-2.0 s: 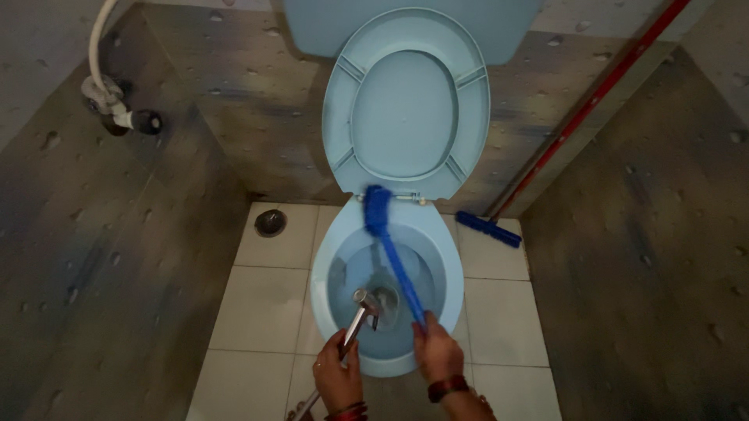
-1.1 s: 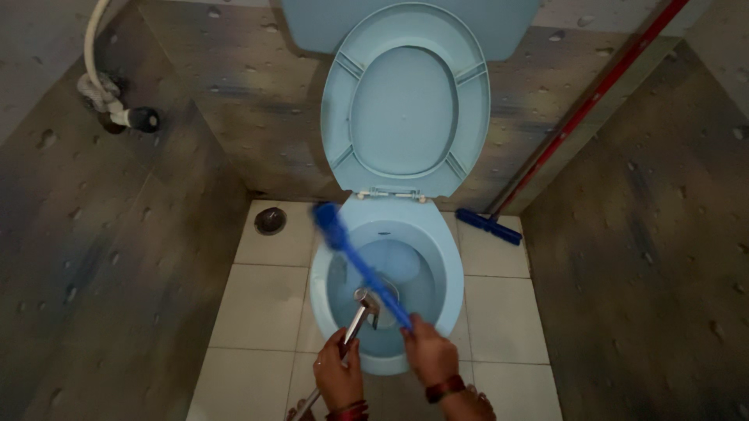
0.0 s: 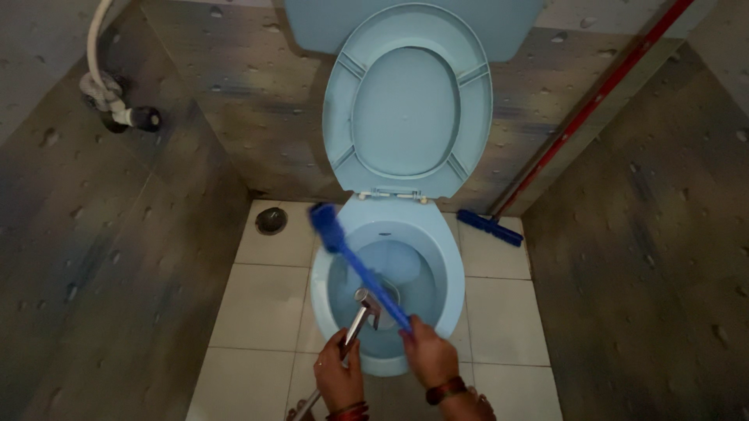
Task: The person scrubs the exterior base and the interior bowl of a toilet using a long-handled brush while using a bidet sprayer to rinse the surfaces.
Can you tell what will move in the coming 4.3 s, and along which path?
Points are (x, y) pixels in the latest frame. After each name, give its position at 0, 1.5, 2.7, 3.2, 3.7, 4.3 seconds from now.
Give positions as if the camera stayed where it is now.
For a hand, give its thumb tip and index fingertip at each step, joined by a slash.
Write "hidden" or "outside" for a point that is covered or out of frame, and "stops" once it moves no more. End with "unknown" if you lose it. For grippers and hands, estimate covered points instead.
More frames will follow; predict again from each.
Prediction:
blue long-handled toilet brush: (359, 268) (388, 262) (366, 268) (392, 261) (400, 258) (391, 259)
right hand: (404, 329)/(413, 318) (413, 327)/(422, 318) (403, 332)/(411, 320) (415, 327)/(423, 317) (418, 324)/(429, 315) (414, 326)/(423, 319)

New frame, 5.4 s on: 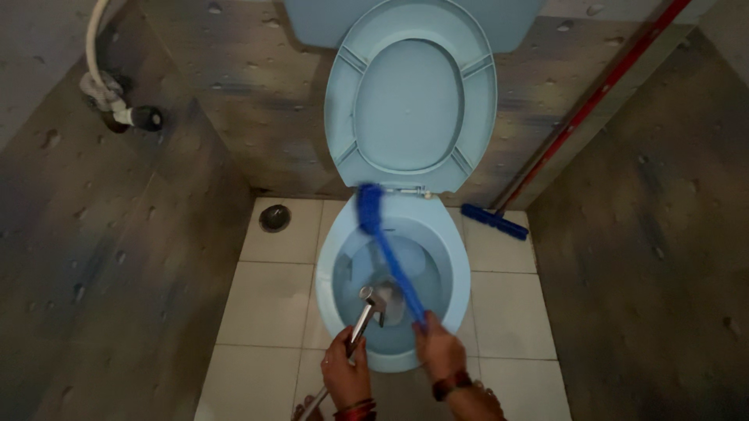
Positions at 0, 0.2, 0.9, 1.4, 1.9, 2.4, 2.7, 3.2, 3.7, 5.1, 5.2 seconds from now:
blue long-handled toilet brush: (391, 257) (348, 274) (385, 261) (363, 264) (361, 268) (359, 268) (415, 254) (406, 256) (384, 258) (439, 363) (445, 353)
chrome bidet sprayer with hose: (364, 318) (363, 321) (362, 320) (363, 319) (364, 320) (362, 321) (361, 322) (361, 323) (360, 322) (391, 419) (383, 413)
left hand: (361, 340)/(348, 331) (361, 340)/(348, 330) (360, 341)/(348, 331) (360, 340)/(348, 331) (361, 341)/(348, 332) (360, 342)/(347, 333) (359, 341)/(347, 333) (359, 342)/(347, 335) (357, 343)/(345, 335) outside (368, 419)/(364, 412)
right hand: (416, 324)/(424, 316) (401, 334)/(407, 321) (416, 326)/(425, 318) (408, 329)/(417, 320) (406, 333)/(415, 324) (404, 332)/(413, 323) (429, 319)/(440, 315) (423, 321)/(433, 318) (416, 325)/(426, 318) outside/(479, 386) (481, 417)/(486, 380)

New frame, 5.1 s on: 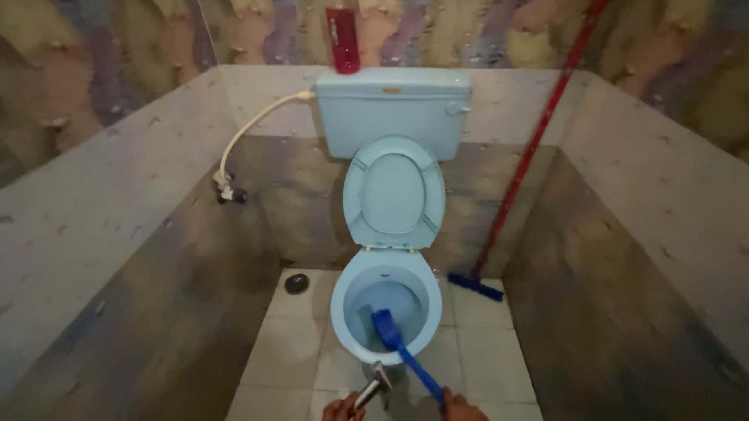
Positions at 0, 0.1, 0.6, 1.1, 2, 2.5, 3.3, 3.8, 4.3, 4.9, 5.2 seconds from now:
blue long-handled toilet brush: (410, 359) (412, 345) (456, 330) (444, 283) (425, 360) (359, 338) (426, 305) (378, 338) (386, 287) (403, 335) (362, 329)
chrome bidet sprayer with hose: (371, 388) (365, 385) (345, 374) (342, 360) (380, 382) (362, 369) (358, 362) (367, 374) (357, 359) (362, 368) (367, 367)
left hand: (359, 393)/(361, 390) (354, 390)/(351, 382) (344, 390)/(334, 380) (342, 380)/(330, 372) (370, 401)/(363, 389) (356, 391)/(348, 382) (353, 383)/(345, 375) (362, 393)/(354, 385) (354, 380)/(343, 373) (359, 388)/(351, 379) (361, 388)/(352, 377)
right hand: (437, 404)/(441, 377) (440, 394)/(443, 366) (479, 372)/(473, 350) (457, 313)/(457, 296) (443, 419)/(441, 383) (398, 383)/(384, 357) (455, 340)/(446, 319) (401, 378)/(401, 357) (409, 304)/(410, 311) (426, 362)/(427, 352) (389, 353)/(390, 347)

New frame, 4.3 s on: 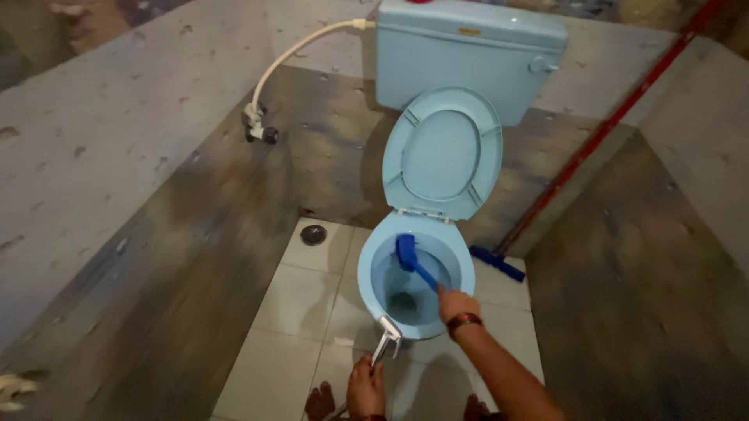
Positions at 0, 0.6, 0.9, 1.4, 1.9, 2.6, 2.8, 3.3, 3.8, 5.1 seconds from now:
blue long-handled toilet brush: (421, 270) (436, 324) (394, 311) (448, 287) (416, 319) (457, 257) (474, 286) (397, 312) (448, 265) (458, 290)
chrome bidet sprayer with hose: (384, 340) (390, 352) (396, 352) (391, 344) (403, 349) (394, 336) (397, 342) (396, 353) (392, 339) (389, 337)
left hand: (379, 362)/(368, 353) (385, 372)/(377, 361) (388, 372)/(379, 359) (385, 368)/(375, 359) (399, 366)/(388, 352) (389, 357)/(379, 347) (394, 359)/(384, 346) (392, 368)/(382, 353) (388, 361)/(378, 352) (386, 353)/(374, 343)
right hand: (445, 293)/(444, 299) (460, 356)/(460, 345) (421, 342)/(421, 334) (476, 312)/(473, 307) (441, 351)/(445, 347) (481, 288)/(475, 275) (504, 328)/(495, 309) (430, 351)/(428, 340) (479, 295)/(472, 286) (487, 312)/(488, 314)

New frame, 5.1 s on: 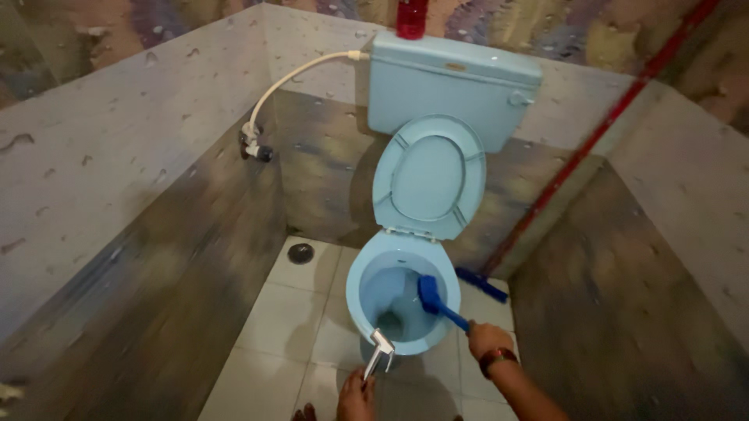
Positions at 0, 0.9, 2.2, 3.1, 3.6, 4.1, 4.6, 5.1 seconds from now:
blue long-handled toilet brush: (444, 309) (422, 266) (387, 306) (459, 327) (401, 364) (387, 296) (457, 302) (456, 375)
chrome bidet sprayer with hose: (376, 354) (377, 361) (370, 363) (369, 373) (370, 382) (358, 369) (394, 356) (433, 406)
left hand: (373, 371)/(361, 361) (377, 373)/(368, 362) (366, 386)/(356, 377) (376, 390)/(366, 382) (369, 399)/(366, 409) (357, 386)/(356, 391) (391, 373)/(391, 374) outside
right hand: (471, 331)/(473, 332) (446, 294)/(445, 291) (423, 354)/(418, 335) (488, 366)/(484, 349) (440, 419)/(436, 390) (418, 341)/(414, 321) (486, 341)/(484, 324) outside/(481, 410)

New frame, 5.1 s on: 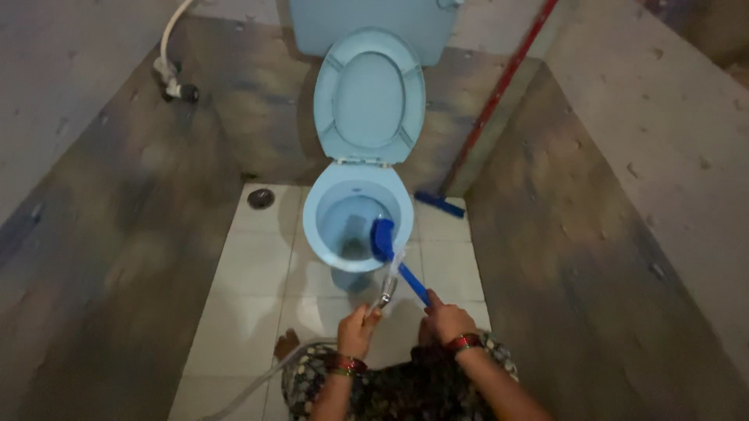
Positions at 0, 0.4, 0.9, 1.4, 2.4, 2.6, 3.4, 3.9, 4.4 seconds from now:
blue long-handled toilet brush: (404, 270) (354, 258) (342, 196) (419, 200) (350, 261) (338, 227) (417, 207) (383, 270) (342, 192)
chrome bidet sprayer with hose: (383, 297) (322, 301) (320, 228) (364, 207) (317, 296) (327, 284) (399, 260) (351, 291) (322, 274)
left hand: (377, 311)/(367, 319) (323, 315)/(319, 315) (319, 240)/(321, 245) (361, 219)/(359, 227) (320, 305)/(316, 307) (326, 296)/(319, 296) (396, 268)/(385, 272) (350, 301)/(342, 303) (328, 282)/(316, 280)
right hand: (426, 310)/(427, 295) (388, 298)/(384, 279) (377, 229)/(370, 213) (441, 228)/(444, 218) (389, 294)/(388, 278) (370, 259)/(370, 245) (446, 241)/(448, 228) (423, 310)/(422, 289) (371, 218)/(373, 214)

